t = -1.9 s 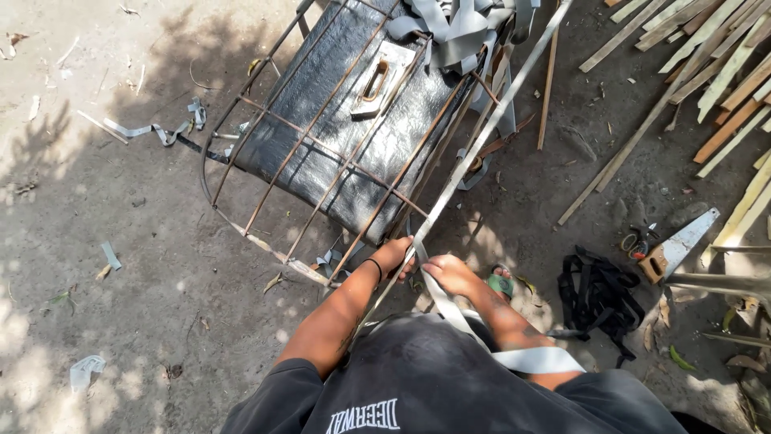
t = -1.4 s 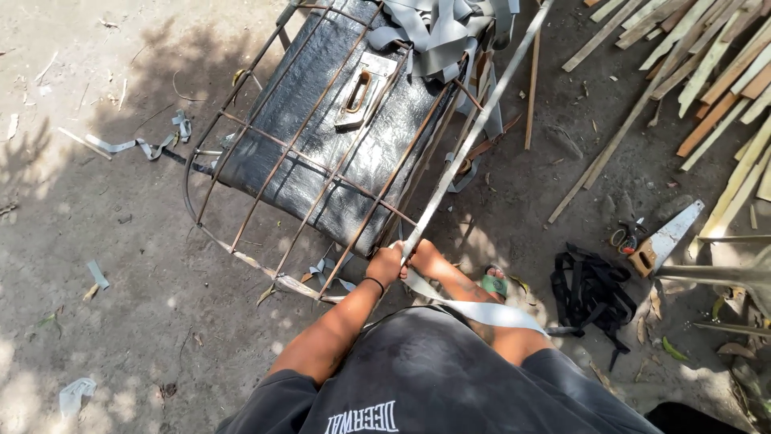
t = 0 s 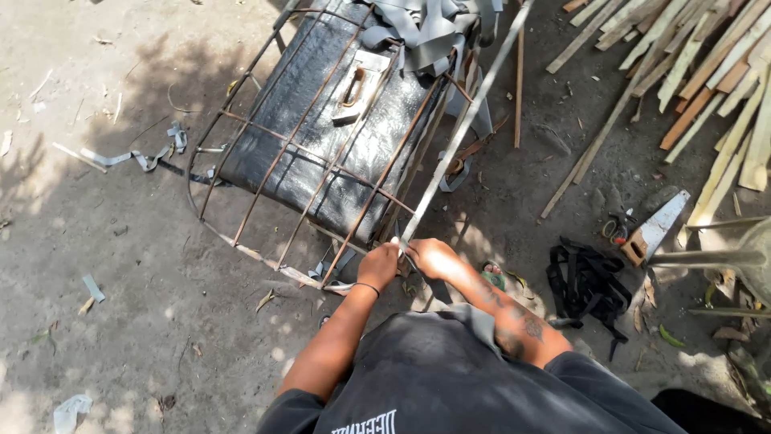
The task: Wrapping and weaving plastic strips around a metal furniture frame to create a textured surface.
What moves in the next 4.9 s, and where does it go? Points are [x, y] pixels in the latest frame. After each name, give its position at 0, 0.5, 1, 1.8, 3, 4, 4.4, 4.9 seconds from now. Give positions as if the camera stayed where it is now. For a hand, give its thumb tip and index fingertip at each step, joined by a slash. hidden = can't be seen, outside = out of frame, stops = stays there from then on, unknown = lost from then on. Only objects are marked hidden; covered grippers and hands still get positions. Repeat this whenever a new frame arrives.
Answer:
long gray plastic strip: [431, 282] [419, 275] [404, 242] [410, 253] [436, 264] [394, 245] [433, 298] [404, 268]
left hand: [397, 241]/[397, 254] [398, 239]/[405, 266] [396, 236]/[408, 263] [427, 274]/[423, 283] [393, 236]/[398, 271] [389, 250]/[394, 254] [428, 308]/[437, 304] [390, 248]/[387, 273]
right hand: [405, 250]/[414, 258] [414, 264]/[422, 274] [397, 252]/[405, 259] [404, 242]/[408, 255] [391, 254]/[400, 257] [407, 234]/[393, 269] [388, 249]/[390, 262] [404, 266]/[414, 281]

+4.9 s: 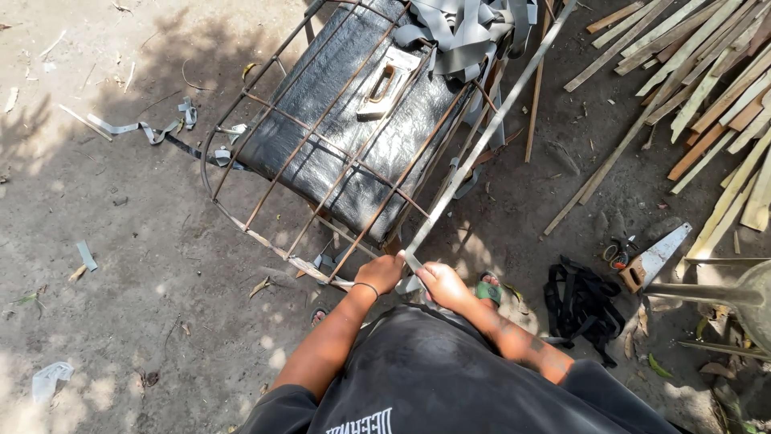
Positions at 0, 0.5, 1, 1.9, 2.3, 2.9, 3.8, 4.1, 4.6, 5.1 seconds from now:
long gray plastic strip: [414, 272] [401, 267] [394, 249] [417, 289] [416, 283] [396, 265] [402, 274] [406, 282] [403, 273] [394, 275]
left hand: [404, 251]/[396, 275] [398, 244]/[400, 277] [397, 253]/[387, 270] [395, 264]/[388, 263] [401, 253]/[399, 278] [397, 248]/[398, 283] [417, 303]/[404, 305] [377, 292]/[380, 276] [379, 284]/[384, 269] [400, 271]/[389, 284]
right hand: [416, 270]/[424, 287] [387, 259]/[395, 268] [402, 267]/[410, 277] [407, 267]/[414, 280] [416, 274]/[425, 289] [388, 256]/[387, 263] [403, 265]/[405, 273] [403, 272]/[414, 282] [401, 272]/[403, 284] [395, 277]/[403, 289]

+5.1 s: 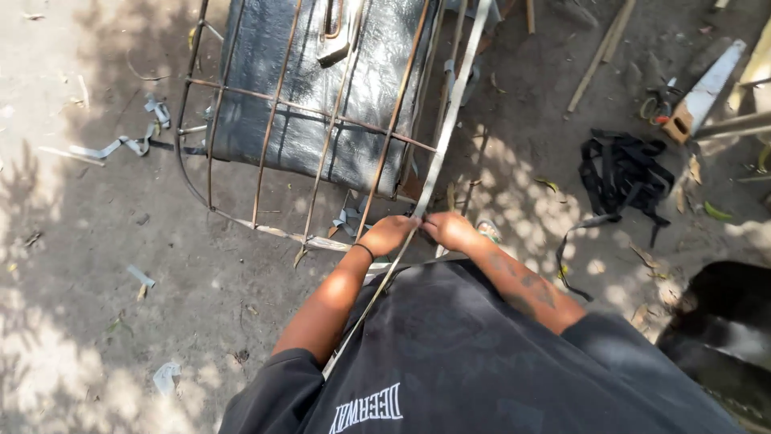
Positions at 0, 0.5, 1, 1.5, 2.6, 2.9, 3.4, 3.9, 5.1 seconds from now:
long gray plastic strip: [419, 222] [407, 200] [417, 239] [427, 230] [405, 203] [406, 212] [419, 224] [421, 225] [411, 260]
left hand: [424, 219]/[416, 233] [413, 211]/[408, 212] [414, 250]/[399, 250] [416, 222]/[409, 224] [406, 215]/[405, 213] [413, 220]/[402, 220] [408, 201]/[412, 228] [410, 217]/[410, 217] [398, 235]/[399, 238]
right hand: [421, 223]/[433, 231] [415, 206]/[417, 210] [415, 210]/[420, 220] [414, 217]/[424, 229] [409, 213]/[410, 219] [416, 197]/[412, 226] [417, 224]/[422, 237] [420, 228]/[428, 240] [410, 225]/[413, 238]

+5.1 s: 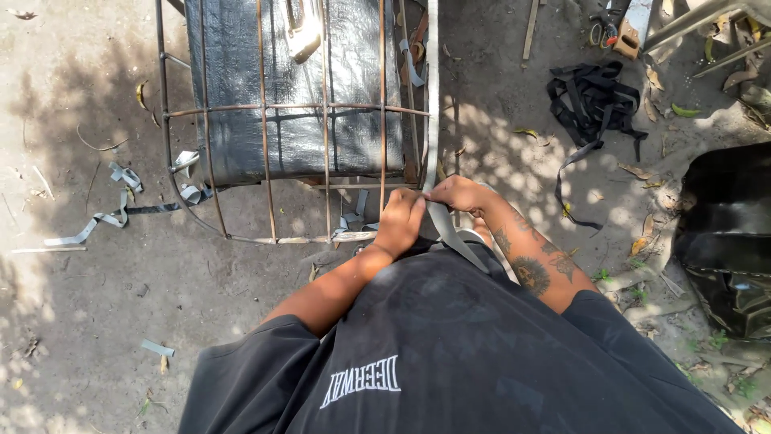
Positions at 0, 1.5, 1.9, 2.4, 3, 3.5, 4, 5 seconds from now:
long gray plastic strip: [443, 225] [412, 186] [426, 216] [433, 222] [419, 199] [412, 198] [418, 222] [416, 199]
left hand: [427, 203]/[426, 207] [425, 191]/[419, 207] [411, 193]/[409, 206] [416, 194]/[415, 201] [407, 185]/[406, 195] [409, 198]/[416, 187] [418, 257]/[425, 239] [420, 209]/[419, 197]
right hand: [430, 194]/[436, 206] [428, 172]/[424, 213] [411, 203]/[420, 219] [422, 206]/[425, 224] [405, 204]/[409, 207] [419, 207]/[416, 226] [418, 201]/[418, 213] [399, 191]/[400, 189]

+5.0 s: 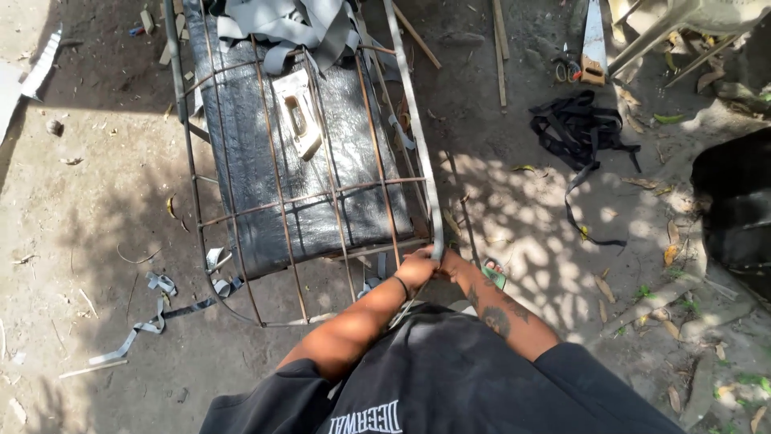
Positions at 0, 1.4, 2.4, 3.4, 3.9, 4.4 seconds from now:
long gray plastic strip: [436, 256] [440, 279] [413, 264] [434, 281] [436, 290] [415, 264]
left hand: [442, 266]/[439, 254] [428, 267]/[434, 268] [416, 274]/[422, 262] [420, 290]/[417, 261] [418, 289]/[419, 292] [416, 280]/[414, 282]
right hand: [418, 251]/[419, 248] [436, 273]/[443, 290] [432, 270]/[431, 288] [432, 270]/[440, 279] [439, 287]/[443, 301] [409, 263]/[413, 249]

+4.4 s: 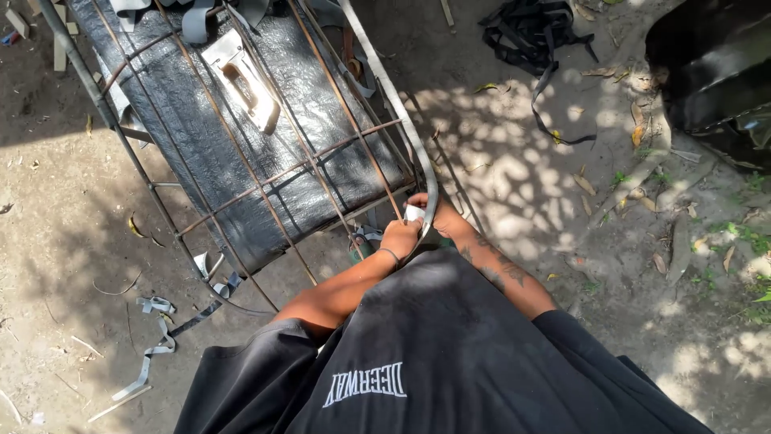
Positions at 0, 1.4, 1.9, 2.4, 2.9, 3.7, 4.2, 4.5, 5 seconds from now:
long gray plastic strip: [414, 215] [428, 220] [422, 222] [427, 230] [418, 228] [425, 232] [426, 230] [423, 228] hidden
gray plastic strip: hidden hidden hidden outside outside [594, 279] [468, 237] [429, 224] [440, 225]
left hand: [420, 230]/[418, 233] [429, 227]/[424, 233] [429, 234]/[428, 219] [428, 243]/[435, 221] [418, 246]/[429, 228] [424, 244]/[434, 228] [421, 237]/[421, 234] [424, 237]/[419, 217] [430, 234]/[426, 222]
right hand: [409, 216]/[408, 200] [428, 226]/[434, 230] [416, 226]/[423, 216] [332, 90]/[331, 89] [242, 20]/[245, 6] [626, 243]/[622, 224] [420, 216]/[427, 216] [417, 218]/[432, 219] [423, 214]/[424, 211]

